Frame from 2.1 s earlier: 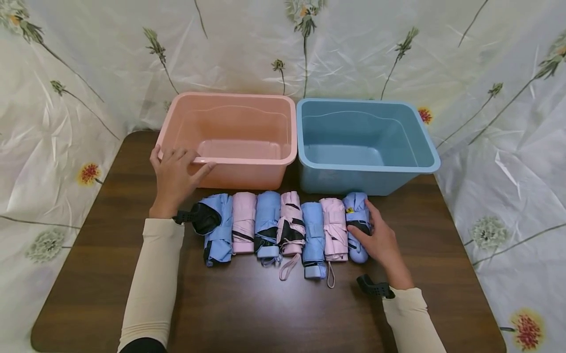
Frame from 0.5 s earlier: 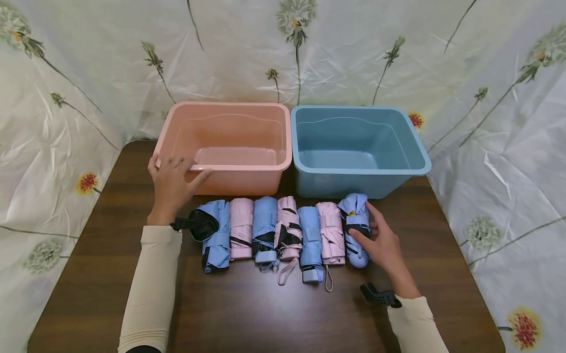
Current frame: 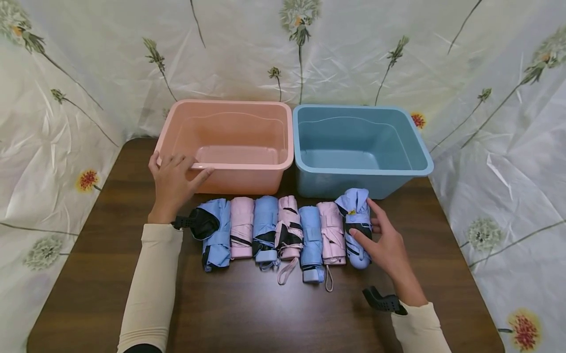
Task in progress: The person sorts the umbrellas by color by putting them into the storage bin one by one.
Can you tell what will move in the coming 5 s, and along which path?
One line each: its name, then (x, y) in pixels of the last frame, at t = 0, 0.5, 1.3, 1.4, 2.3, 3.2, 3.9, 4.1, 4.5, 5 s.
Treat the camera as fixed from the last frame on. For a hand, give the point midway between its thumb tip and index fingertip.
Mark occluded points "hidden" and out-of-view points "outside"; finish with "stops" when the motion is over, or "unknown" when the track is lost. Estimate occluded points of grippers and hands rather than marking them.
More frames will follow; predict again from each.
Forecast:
periwinkle blue folded umbrella with yellow mark: (356, 226) (357, 221) (358, 210) (358, 207) (361, 180) (363, 139) (338, 124) (330, 124) (323, 129) (322, 142)
right hand: (368, 212) (369, 210) (371, 199) (371, 197) (376, 169) (379, 127) (353, 113) (346, 112) (339, 118) (336, 132)

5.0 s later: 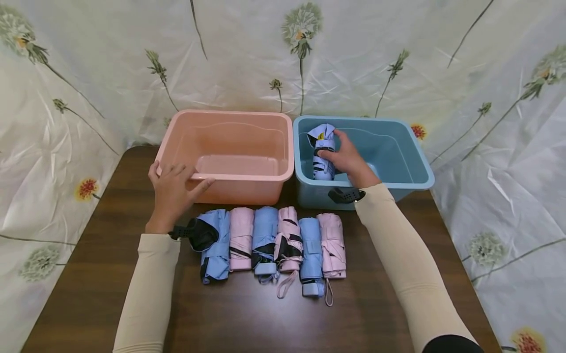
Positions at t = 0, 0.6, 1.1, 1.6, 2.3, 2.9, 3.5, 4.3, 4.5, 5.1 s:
periwinkle blue folded umbrella with yellow mark: (323, 152) (321, 157) (318, 160) (311, 166) stops
right hand: (337, 143) (334, 151) (332, 154) (326, 154) (333, 137) (342, 138) (368, 155) (371, 202) (367, 212) (359, 228)

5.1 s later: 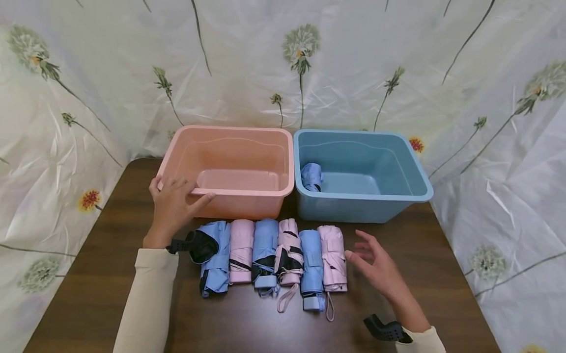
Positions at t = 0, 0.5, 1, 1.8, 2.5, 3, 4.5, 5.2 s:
right hand: (359, 239) (352, 244) (350, 243) (342, 240) (342, 241) (343, 241) (353, 241) (349, 230)

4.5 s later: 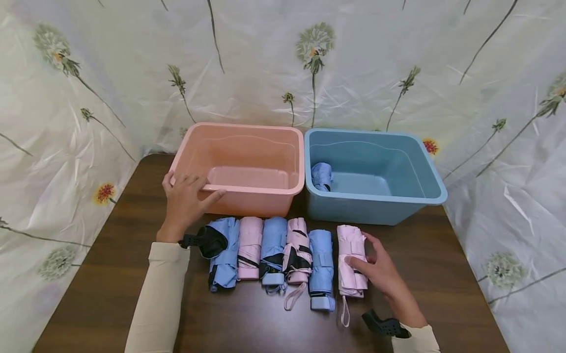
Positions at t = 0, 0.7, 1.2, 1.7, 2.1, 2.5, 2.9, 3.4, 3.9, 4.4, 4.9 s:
pink folded umbrella: (352, 260) (346, 248) (345, 239) (337, 220) (322, 202) (315, 181) (308, 169) (294, 159) (282, 149) (268, 147) (260, 154)
right hand: (363, 242) (360, 231) (359, 221) (354, 204) (340, 187) (333, 168) (325, 157) (311, 145) (299, 137) (285, 136) (275, 144)

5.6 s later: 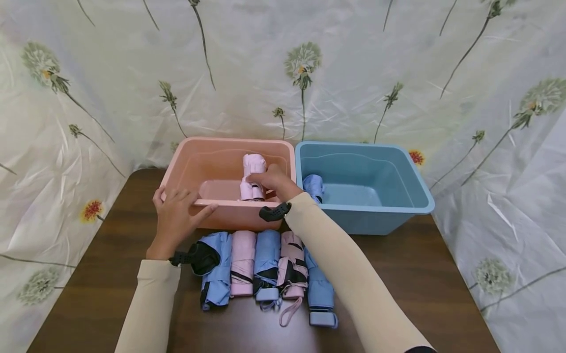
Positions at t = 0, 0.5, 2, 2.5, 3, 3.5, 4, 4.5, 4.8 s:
pink folded umbrella: (253, 177) (204, 186) stops
right hand: (266, 177) (263, 173) (262, 166) (262, 164) (271, 155) (286, 153) (305, 169) (327, 188) (333, 201)

